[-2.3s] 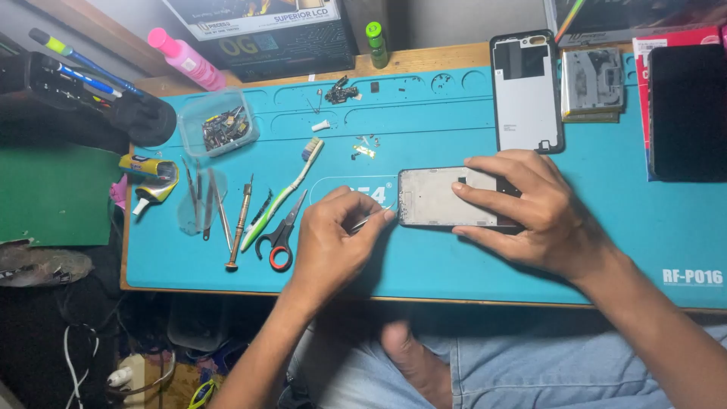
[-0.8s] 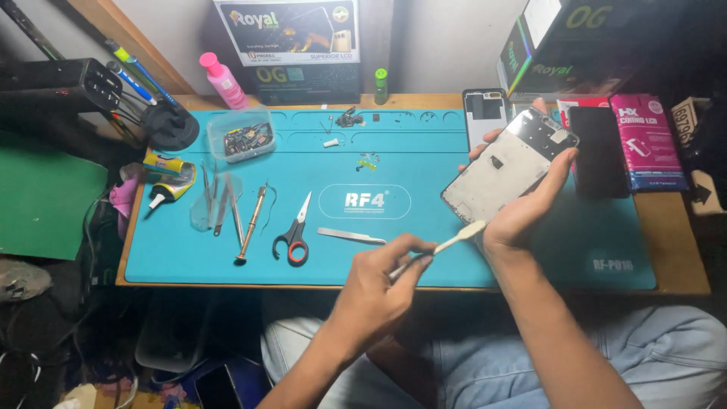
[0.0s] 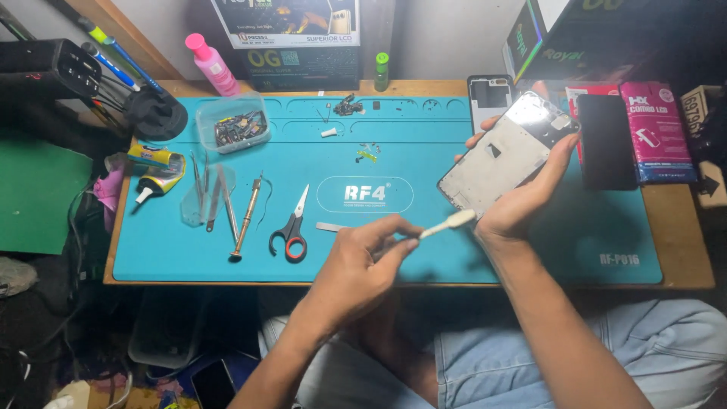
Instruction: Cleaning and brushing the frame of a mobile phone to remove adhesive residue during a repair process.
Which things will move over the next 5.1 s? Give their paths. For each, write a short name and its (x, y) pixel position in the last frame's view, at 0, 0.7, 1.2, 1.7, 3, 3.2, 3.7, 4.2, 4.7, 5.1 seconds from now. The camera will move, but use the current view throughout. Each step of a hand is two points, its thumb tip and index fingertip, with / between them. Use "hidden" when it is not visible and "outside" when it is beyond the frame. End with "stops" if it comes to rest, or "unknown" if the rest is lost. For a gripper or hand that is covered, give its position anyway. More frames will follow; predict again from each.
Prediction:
phone frame: (508, 156) (496, 170) (461, 202) (469, 210) (456, 208) (461, 211) (458, 179) (441, 182) stops
green and white toothbrush: (416, 237) (338, 200) (275, 206) stops
curved metal tweezers: (344, 229) (344, 229) (344, 229) (382, 219) (387, 204) (397, 198) (399, 231) (384, 239) (391, 233) (395, 235)
left hand: (413, 244)/(423, 246) (333, 207)/(336, 202) (354, 240)/(352, 222) (377, 223)/(383, 209) (396, 209)/(385, 202) (406, 204)/(401, 194) (424, 222)/(408, 215) (393, 234)/(390, 233) (398, 235)/(393, 237) (404, 235)/(394, 244)
right hand: (578, 139)/(539, 86) (559, 154)/(509, 114) (470, 231)/(503, 157) (484, 236)/(470, 206) (458, 233)/(456, 203) (461, 236)/(463, 204) (450, 185)/(467, 151) (438, 193)/(465, 141) (444, 197)/(468, 141) (438, 192)/(465, 133)

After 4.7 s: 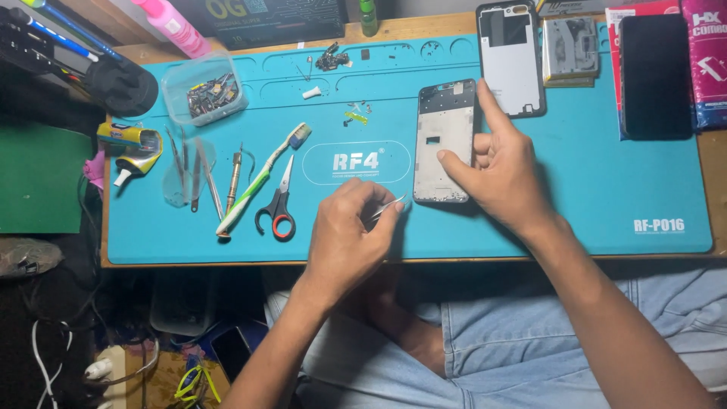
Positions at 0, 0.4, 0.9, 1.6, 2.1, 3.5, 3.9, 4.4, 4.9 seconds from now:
left hand: (398, 206)/(392, 208) (404, 205)/(394, 215) (404, 206)/(395, 216) (404, 203)/(398, 215) (406, 208)/(403, 218) (407, 200)/(401, 212) (405, 192)/(401, 207) (404, 193)/(398, 208) (402, 202)/(398, 211)

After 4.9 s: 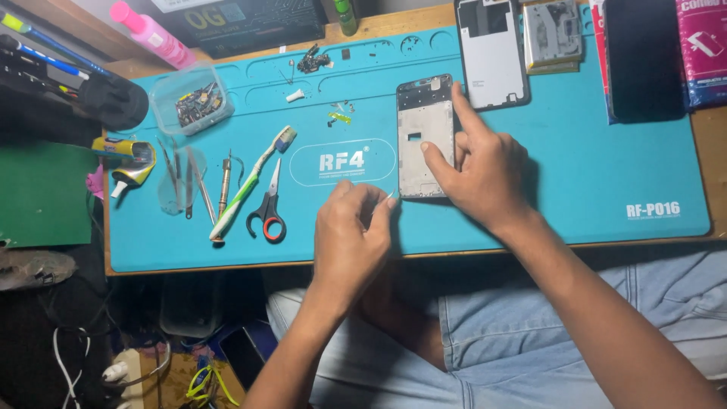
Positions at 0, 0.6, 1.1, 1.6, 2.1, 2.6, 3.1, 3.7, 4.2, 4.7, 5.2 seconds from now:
curved metal tweezers: (375, 209) (373, 214) (372, 203) (373, 210) (372, 201) (371, 203) (372, 201) (374, 193) (377, 205) stops
left hand: (388, 200)/(385, 208) (389, 203)/(386, 211) (388, 192)/(382, 199) (389, 200)/(381, 209) (389, 189)/(380, 196) (389, 196)/(382, 203) (388, 196)/(381, 205) (392, 181)/(382, 190) (387, 202)/(385, 207) (389, 196)/(386, 202) (387, 194)/(384, 203)

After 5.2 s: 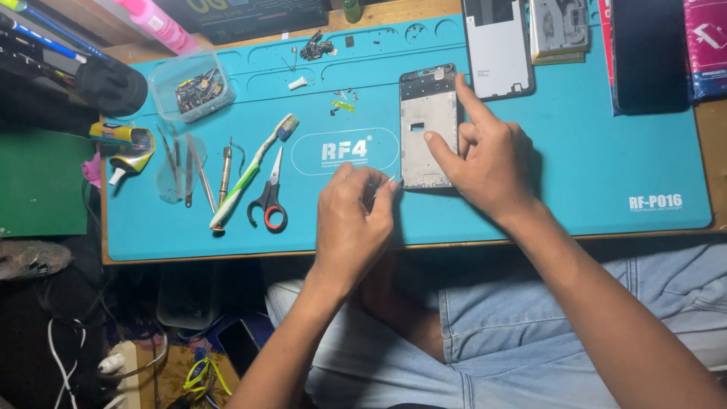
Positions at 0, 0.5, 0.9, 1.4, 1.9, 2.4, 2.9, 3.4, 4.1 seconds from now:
curved metal tweezers: (379, 191) (380, 194) (382, 177) (380, 182) (374, 170) (374, 164) (374, 155) (340, 177) (322, 180)
left hand: (391, 183)/(388, 192) (389, 185)/(387, 192) (389, 169)/(386, 179) (392, 172)/(385, 185) (391, 154)/(386, 164) (391, 151)/(384, 160) (388, 141)/(384, 147) (341, 177)/(338, 161) (170, 171)/(162, 164)

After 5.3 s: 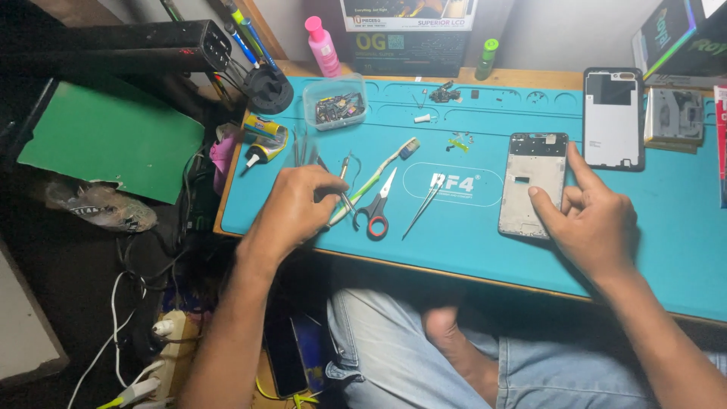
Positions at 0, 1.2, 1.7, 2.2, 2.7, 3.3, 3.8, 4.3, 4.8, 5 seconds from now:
straight metal tweezers: (338, 190) (475, 227) (490, 228) (487, 236) (492, 224) (495, 200) (494, 191) (501, 169) (499, 158) (501, 156)
left hand: (331, 196)/(348, 187) (480, 227)/(484, 219) (493, 230)/(489, 229) (501, 234)/(492, 246) (503, 219)/(496, 233) (508, 191)/(503, 207) (500, 184)/(498, 200) (507, 158)/(507, 175) (508, 145)/(504, 163) (512, 145)/(504, 164)

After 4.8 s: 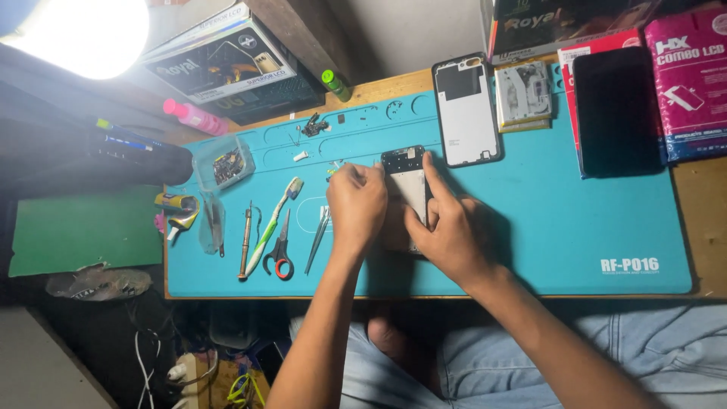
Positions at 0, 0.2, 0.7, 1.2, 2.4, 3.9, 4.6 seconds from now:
straight metal tweezers: (368, 180) (369, 177) (368, 176) (374, 169) (366, 182) (367, 187) (370, 241)
left hand: (371, 167)/(376, 182) (374, 166)/(376, 183) (371, 166)/(373, 181) (376, 169)/(377, 175) (370, 176)/(368, 188) (371, 177)/(375, 193) (380, 234)/(381, 250)

